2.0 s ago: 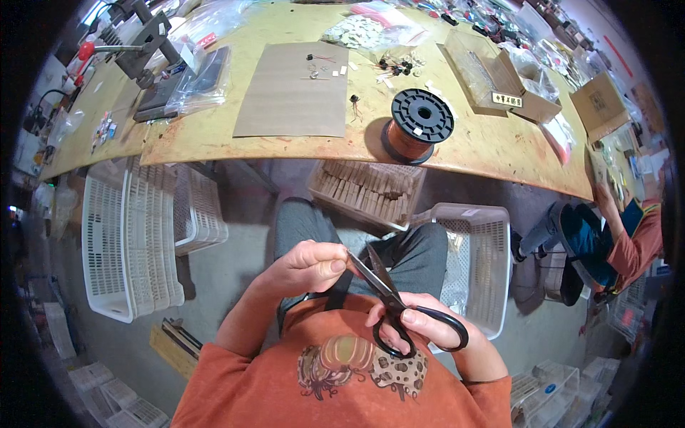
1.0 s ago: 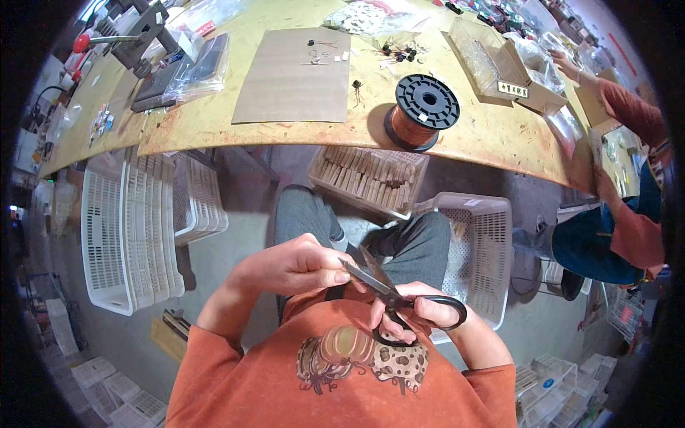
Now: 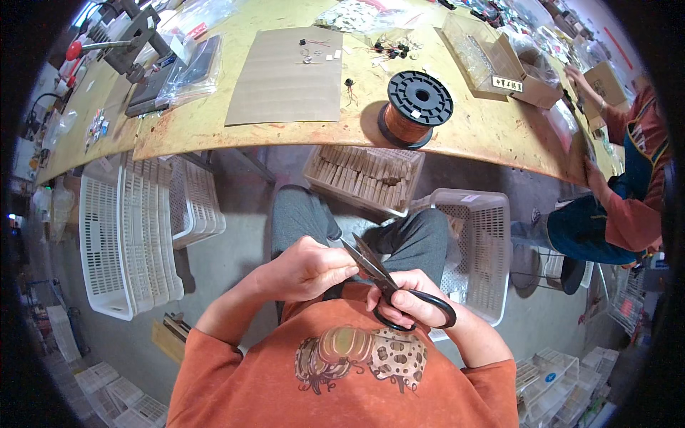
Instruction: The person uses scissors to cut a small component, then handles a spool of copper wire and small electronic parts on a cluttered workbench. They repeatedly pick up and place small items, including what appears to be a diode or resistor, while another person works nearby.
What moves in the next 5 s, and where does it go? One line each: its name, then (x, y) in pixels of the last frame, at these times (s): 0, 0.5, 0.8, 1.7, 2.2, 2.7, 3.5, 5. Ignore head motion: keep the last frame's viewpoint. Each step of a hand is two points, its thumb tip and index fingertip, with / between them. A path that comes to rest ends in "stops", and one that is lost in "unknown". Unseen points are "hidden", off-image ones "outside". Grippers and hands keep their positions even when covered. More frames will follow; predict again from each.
black-handled scissors: (390, 287) (403, 269) (413, 264) (411, 266) (409, 256) (377, 258) (394, 245) (383, 280)
small bundle of thin copper wires: (360, 272) (357, 252) (373, 258) (374, 255) (292, 197) (321, 220) (357, 230) (350, 214)
left hand: (351, 272)/(354, 271) (353, 259)/(365, 258) (362, 261)/(371, 251) (362, 263)/(370, 249) (284, 186)/(308, 187) (294, 180)/(313, 173) (289, 204)/(293, 195) (337, 224)/(340, 212)
right hand: (393, 292)/(375, 307) (386, 286)/(379, 280) (380, 273)/(384, 262) (381, 272)/(377, 255) (384, 256)/(380, 255) (352, 259)/(348, 259) (373, 253)/(373, 259) (399, 280)/(353, 289)

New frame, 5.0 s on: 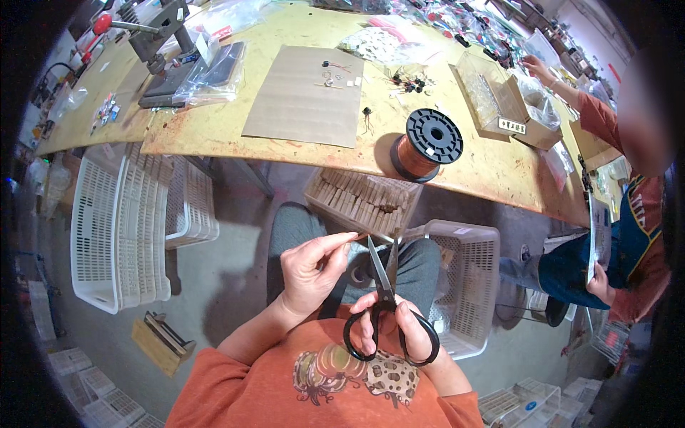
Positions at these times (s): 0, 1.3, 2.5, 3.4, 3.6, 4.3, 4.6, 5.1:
small bundle of thin copper wires: (359, 238) (365, 254) (355, 240) (353, 242) (351, 246) (344, 262) (341, 264) (338, 266)
left hand: (345, 246)/(350, 235) (355, 262)/(360, 253) (341, 242)/(349, 253) (341, 246)/(346, 258) (339, 249)/(341, 258) (337, 261)/(336, 268) (334, 264)/(332, 269) (335, 271)/(334, 273)
right hand: (402, 302)/(356, 309) (400, 290)/(354, 298) (402, 306)/(357, 310) (391, 303)/(354, 309) (394, 304)/(356, 310) (398, 297)/(369, 322) (392, 309)/(365, 321) (358, 314)/(374, 291)

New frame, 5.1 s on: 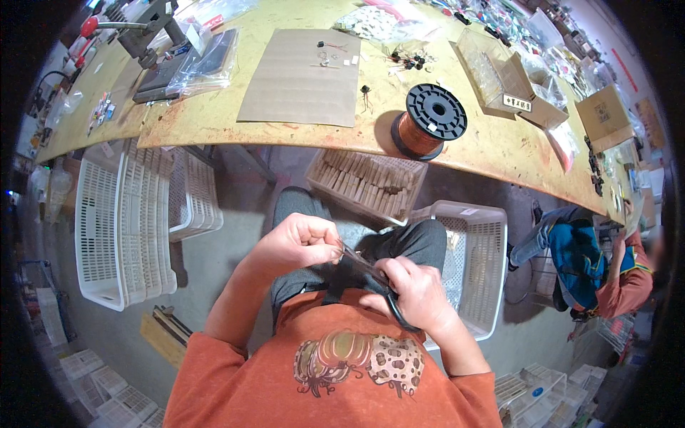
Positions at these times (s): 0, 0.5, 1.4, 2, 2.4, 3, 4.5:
black-handled scissors: (382, 284) (377, 286) (402, 253) (412, 261) (411, 264) (413, 264) (399, 275)
small bundle of thin copper wires: (340, 250) (355, 275) (359, 256) (371, 251) (379, 256) (375, 253) (367, 253)
left hand: (337, 255)/(336, 258) (351, 273)/(350, 277) (352, 256)/(354, 258) (361, 255)/(360, 249) (367, 260)/(366, 257) (364, 256)/(365, 257) (352, 238)/(355, 250)
right hand: (363, 300)/(379, 276) (394, 298)/(355, 300) (371, 257)/(368, 246) (373, 262)/(385, 248) (379, 262)/(383, 256) (387, 258)/(387, 255) (376, 266)/(385, 232)

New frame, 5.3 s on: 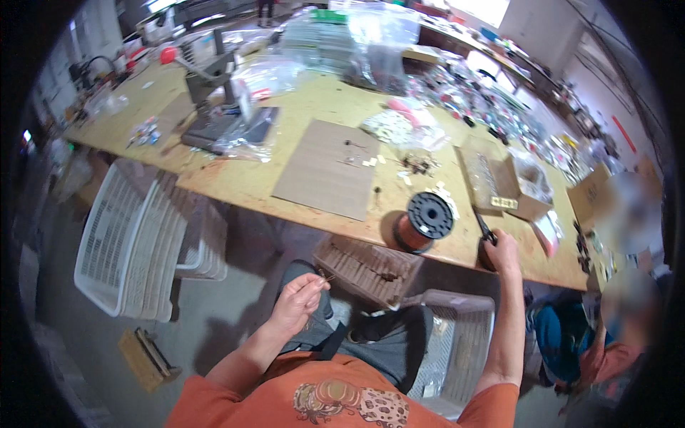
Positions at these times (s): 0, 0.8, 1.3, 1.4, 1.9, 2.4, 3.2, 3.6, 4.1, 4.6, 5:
small bundle of thin copper wires: (324, 280) (269, 130) (258, 154) (258, 154) (258, 154) (264, 137) (255, 132) (251, 132) stops
left hand: (315, 280)/(319, 286) (274, 139)/(271, 141) (294, 165)/(296, 161) (335, 213)/(339, 205) (260, 160)/(254, 145) (260, 153)/(255, 154) (255, 160)/(257, 163) (252, 160)/(255, 162) stops
right hand: (486, 242)/(492, 234) (429, 312)/(430, 309) (421, 303)/(422, 297) (421, 286)/(422, 278) (413, 318)/(412, 313) (308, 229)/(304, 221) (268, 148)/(259, 154) (267, 153)/(260, 157) stops

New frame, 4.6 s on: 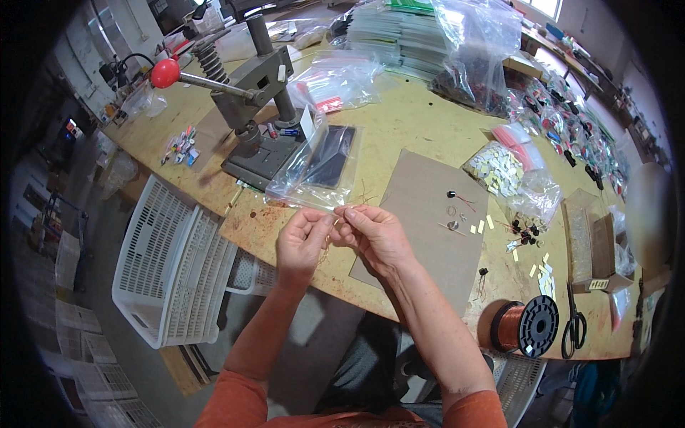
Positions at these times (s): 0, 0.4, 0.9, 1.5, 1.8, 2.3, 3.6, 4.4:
small bundle of thin copper wires: (336, 218) (337, 219) (338, 219) (339, 220) (337, 218) (337, 215) (352, 207) hidden
left hand: (328, 219)/(329, 220) (329, 219)/(331, 221) (327, 220)/(331, 222) (330, 223)/(332, 222) (327, 221)/(329, 223) (323, 220)/(325, 223) (337, 202)/(335, 203) (495, 321)/(528, 309)
right hand: (350, 209)/(339, 211) (351, 208)/(340, 213) (349, 209)/(338, 213) (348, 209)/(338, 213) (349, 208)/(337, 212) (345, 211)/(338, 215) (311, 308)/(308, 316) (524, 382)/(528, 377)

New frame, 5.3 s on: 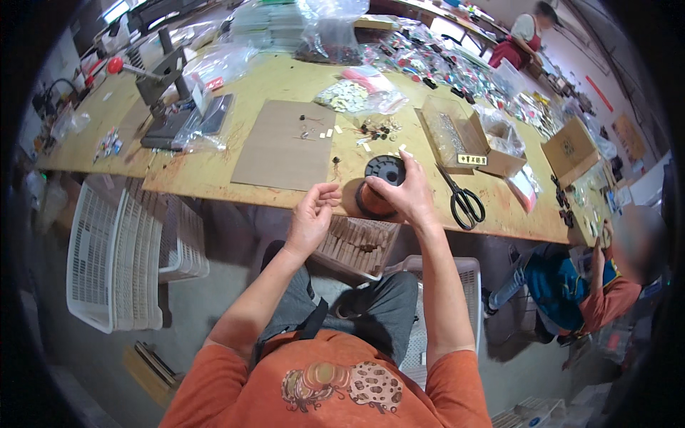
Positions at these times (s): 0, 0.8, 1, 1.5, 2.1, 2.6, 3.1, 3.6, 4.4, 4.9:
small white sticker: (385, 192) (385, 192) (384, 192) (384, 193) (381, 192) (381, 191) (405, 174) (405, 260) (397, 259) (405, 247)
left hand: (330, 204)/(336, 187) (337, 220)/(342, 206) (344, 224)/(349, 214) (342, 238)/(349, 233) (334, 244)/(342, 241) (332, 247)/(340, 245) (338, 249)/(341, 246) (353, 198)/(360, 172) (399, 202)/(396, 150) (359, 206)/(347, 145)
right hand: (371, 180)/(407, 152) (391, 206)/(395, 189) (395, 199)/(396, 192) (396, 194)/(397, 187) (400, 199)/(394, 193) (396, 194)/(394, 189) (418, 164)/(415, 164) (408, 259)/(405, 254) (395, 260)/(388, 256) (402, 248)/(391, 235)

